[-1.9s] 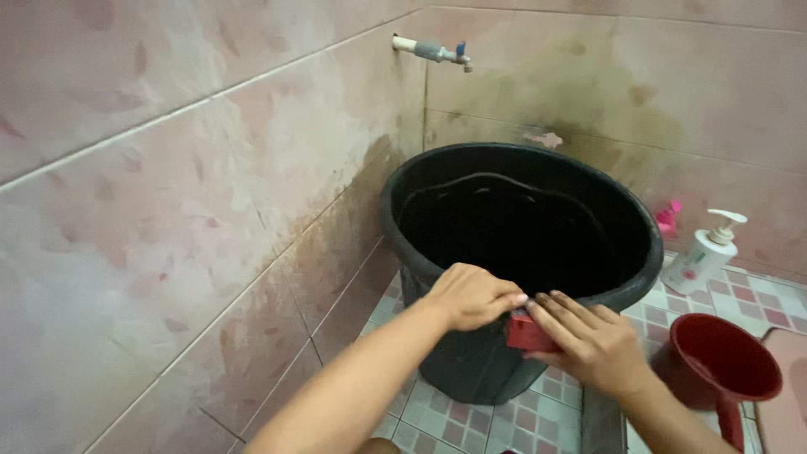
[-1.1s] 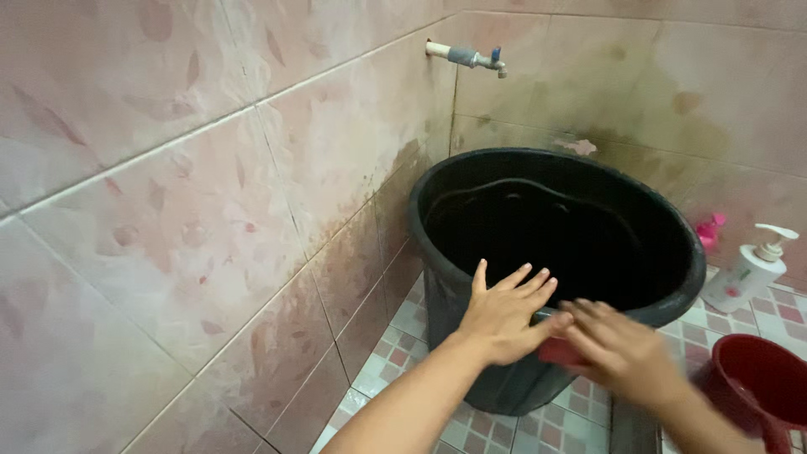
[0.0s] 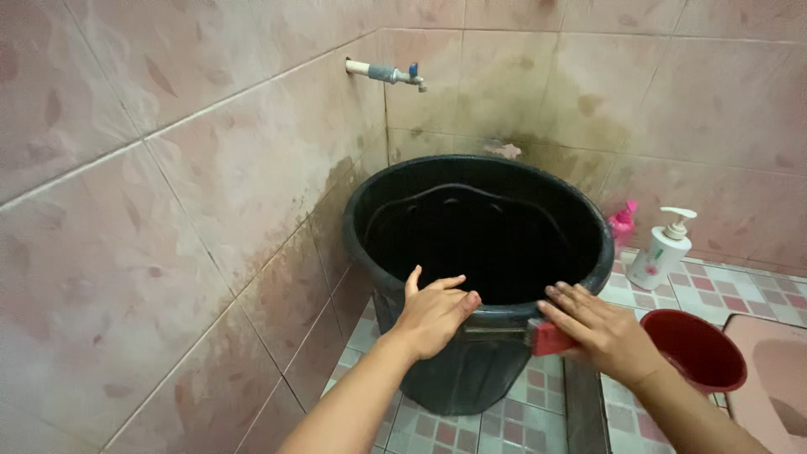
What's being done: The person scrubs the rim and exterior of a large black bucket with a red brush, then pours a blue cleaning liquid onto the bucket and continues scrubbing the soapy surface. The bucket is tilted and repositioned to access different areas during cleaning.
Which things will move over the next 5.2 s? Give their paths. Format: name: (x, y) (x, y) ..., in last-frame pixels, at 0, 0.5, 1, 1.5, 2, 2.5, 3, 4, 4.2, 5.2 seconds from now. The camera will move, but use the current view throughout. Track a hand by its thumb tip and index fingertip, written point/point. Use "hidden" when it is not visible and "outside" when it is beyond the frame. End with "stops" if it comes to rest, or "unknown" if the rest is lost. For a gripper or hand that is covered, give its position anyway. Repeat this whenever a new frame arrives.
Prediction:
large black bucket: (475, 271) (476, 269) (474, 264) (471, 263) (473, 271) (480, 271) (490, 274) stops
red scrub brush: (551, 337) (468, 342) (458, 341) (496, 340) (571, 323) (562, 326) (571, 333) (563, 345) (532, 353) (460, 347)
left hand: (472, 297)/(475, 311) (461, 293)/(467, 304) (467, 293)/(473, 305) (468, 292)/(469, 307) (464, 290)/(468, 306) (512, 300)/(478, 302) (511, 310)/(495, 315) (484, 292)/(467, 315) (488, 291)/(468, 311) (473, 288)/(459, 310)
right hand: (558, 350)/(539, 302) (478, 364)/(466, 311) (467, 357)/(459, 311) (503, 357)/(493, 309) (572, 327)/(559, 285) (573, 335)/(569, 300) (550, 353)/(588, 312) (559, 357)/(554, 308) (540, 366)/(531, 312) (475, 364)/(471, 307)

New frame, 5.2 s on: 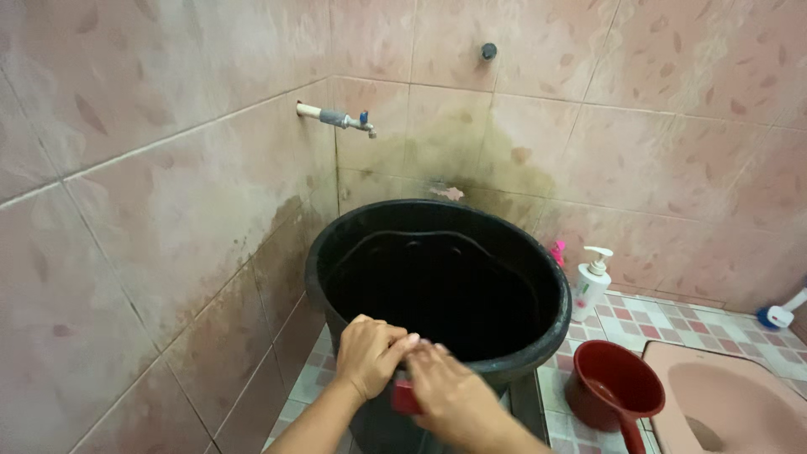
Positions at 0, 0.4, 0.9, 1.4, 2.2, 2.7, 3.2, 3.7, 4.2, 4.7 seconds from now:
large black bucket: (438, 315) (438, 317) (438, 314) (435, 312) (440, 316) (441, 315) (440, 314) (438, 314) (429, 330) (431, 332)
red scrub brush: (406, 397) (542, 382) (480, 396) (536, 373) (442, 413) (483, 413) (534, 396) (511, 406) (512, 422) (513, 440)
left hand: (417, 336)/(404, 358) (427, 342)/(407, 367) (425, 339)/(404, 354) (414, 333)/(393, 347) (415, 354)/(398, 367) (412, 355)/(399, 369) (387, 346)/(375, 360) (472, 383)/(451, 383) (392, 407)/(373, 418) (397, 402)/(386, 413)
right hand: (421, 414)/(415, 354) (546, 396)/(530, 333) (493, 410)/(474, 348) (545, 393)/(530, 331) (456, 439)/(450, 375) (494, 426)/(485, 372) (534, 406)/(523, 349) (524, 416)/(517, 370) (458, 432)/(451, 420) (515, 423)/(501, 401)

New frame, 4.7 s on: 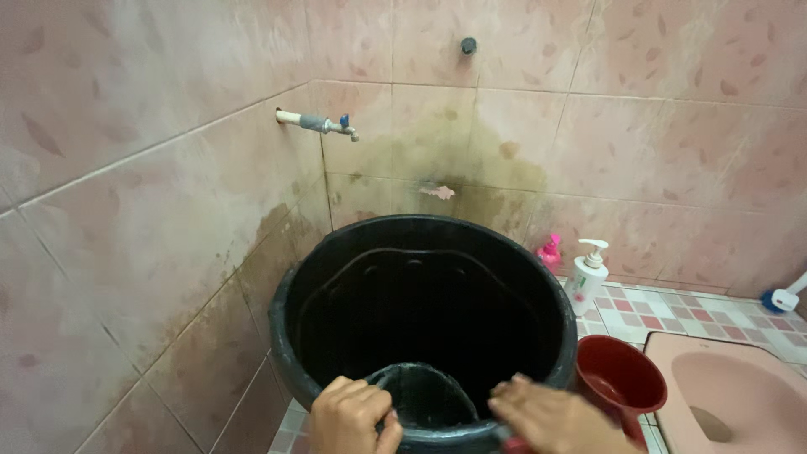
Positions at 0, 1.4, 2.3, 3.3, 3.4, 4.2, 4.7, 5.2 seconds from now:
large black bucket: (424, 335) (422, 336) (407, 340) (400, 311) (400, 311) (391, 308) (394, 301) (394, 302)
red scrub brush: (513, 443) (587, 397) hidden (359, 395) (389, 397) (444, 385) (388, 389) (496, 346)
left hand: (390, 411)/(380, 422) (378, 407)/(369, 415) (398, 431)/(366, 450) (367, 335)/(354, 349) (363, 340)/(350, 354) (358, 340)/(347, 355) (371, 334)/(357, 347) (366, 326)/(355, 343)
right hand: (515, 426)/(499, 403) (573, 404)/(549, 341) (441, 447)/(433, 427) (369, 419)/(368, 348) (402, 418)/(396, 346) (452, 398)/(439, 329) (400, 409)/(385, 337) (499, 359)/(476, 301)

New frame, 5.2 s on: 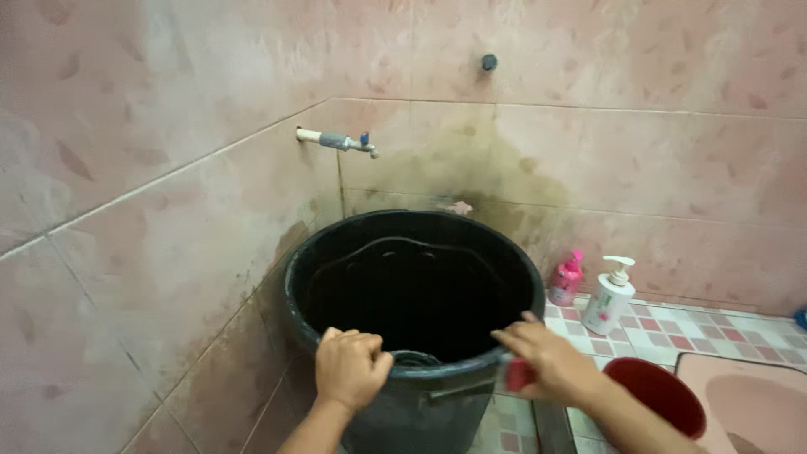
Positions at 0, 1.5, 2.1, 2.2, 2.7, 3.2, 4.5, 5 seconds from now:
large black bucket: (412, 325) (444, 326) (438, 324) (441, 324) (445, 340) (443, 357) (425, 373) (430, 368)
red scrub brush: (516, 373) (404, 415) (502, 408) (460, 416) (464, 399) (480, 372) (526, 399) outside
left hand: (384, 350)/(372, 367) (400, 357)/(385, 366) (391, 351)/(382, 367) (397, 352)/(383, 362) (422, 414)/(421, 364) (432, 365)/(425, 339) (408, 256)/(382, 255) (419, 244)/(400, 234)
right hand: (519, 387)/(494, 326) (402, 406)/(413, 358) (510, 418)/(490, 357) (470, 429)/(456, 367) (464, 410)/(454, 357) (478, 395)/(466, 328) (526, 428)/(512, 346) outside/(501, 395)

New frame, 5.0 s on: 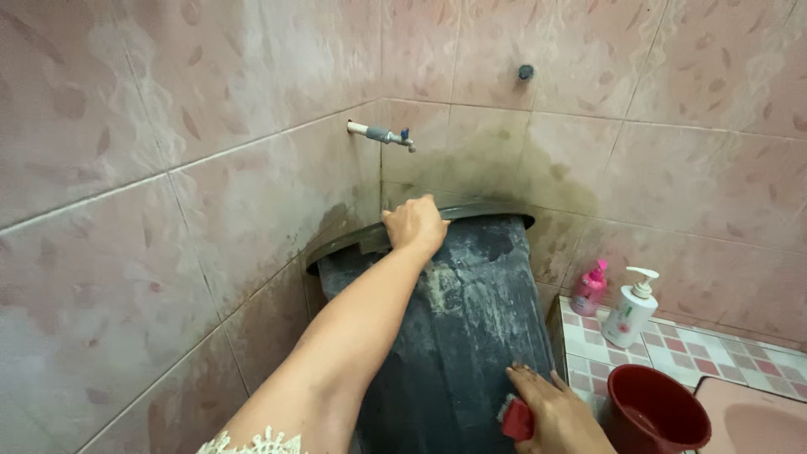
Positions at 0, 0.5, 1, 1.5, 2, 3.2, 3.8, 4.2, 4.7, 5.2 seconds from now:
large black bucket: (448, 330) (448, 353) (455, 358) (444, 331) (429, 331) (436, 359) (442, 363) (436, 368) (434, 353) (432, 376)
red scrub brush: (516, 419) (514, 435) (518, 428) (529, 400) (578, 333) (472, 395) (461, 417) (484, 413) (424, 320) (453, 335)
left hand: (446, 221)/(431, 212) (491, 250)/(470, 234) (507, 261)/(500, 252) (512, 296)/(501, 280) (485, 372)/(481, 340) (463, 416)/(453, 396) (423, 324)/(373, 308) (416, 353)/(357, 332) (416, 360)/(397, 320) (447, 376)/(444, 297)
right hand: (526, 439)/(510, 363) outside/(517, 382) (516, 453)/(532, 369) (526, 427)/(537, 358) (567, 338)/(560, 322) (467, 415)/(479, 380) (462, 443)/(466, 401) (480, 446)/(486, 397) (423, 329)/(429, 301) (445, 351)/(456, 320)

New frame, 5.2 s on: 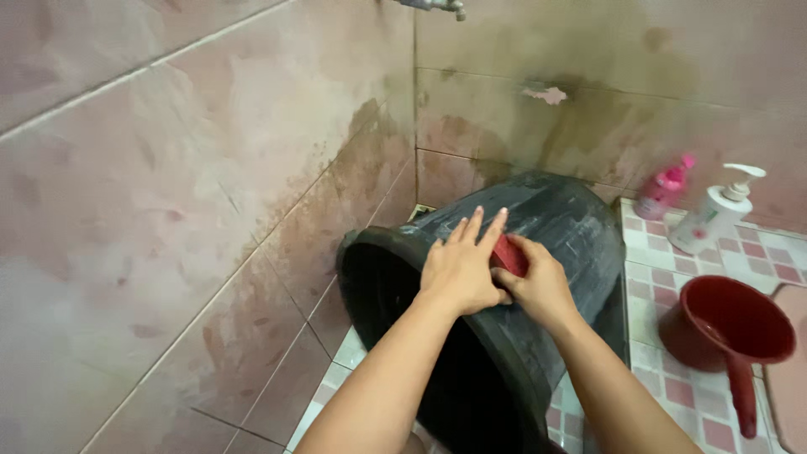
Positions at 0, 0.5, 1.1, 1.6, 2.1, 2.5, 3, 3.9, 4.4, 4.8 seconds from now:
large black bucket: (485, 303) (490, 305) (510, 300) (527, 294) stops
red scrub brush: (508, 255) (659, 360) (692, 432) outside outside outside outside outside outside hidden
blue cleaner bottle: hidden outside outside outside outside outside outside outside outside (779, 403)
orange bottle cap: hidden outside outside outside outside outside outside (772, 421) outside outside
left hand: (504, 302)/(501, 211) (523, 301)/(509, 222) (521, 301)/(511, 224) (548, 296)/(541, 223) (738, 446)/(752, 383) outside/(777, 404) outside (760, 432)/(753, 408) outside (649, 334)/(625, 297)
right hand: (495, 271)/(510, 236) (648, 377)/(672, 350) (690, 452)/(710, 425) outside outside outside outside outside outside (724, 429)/(783, 411)

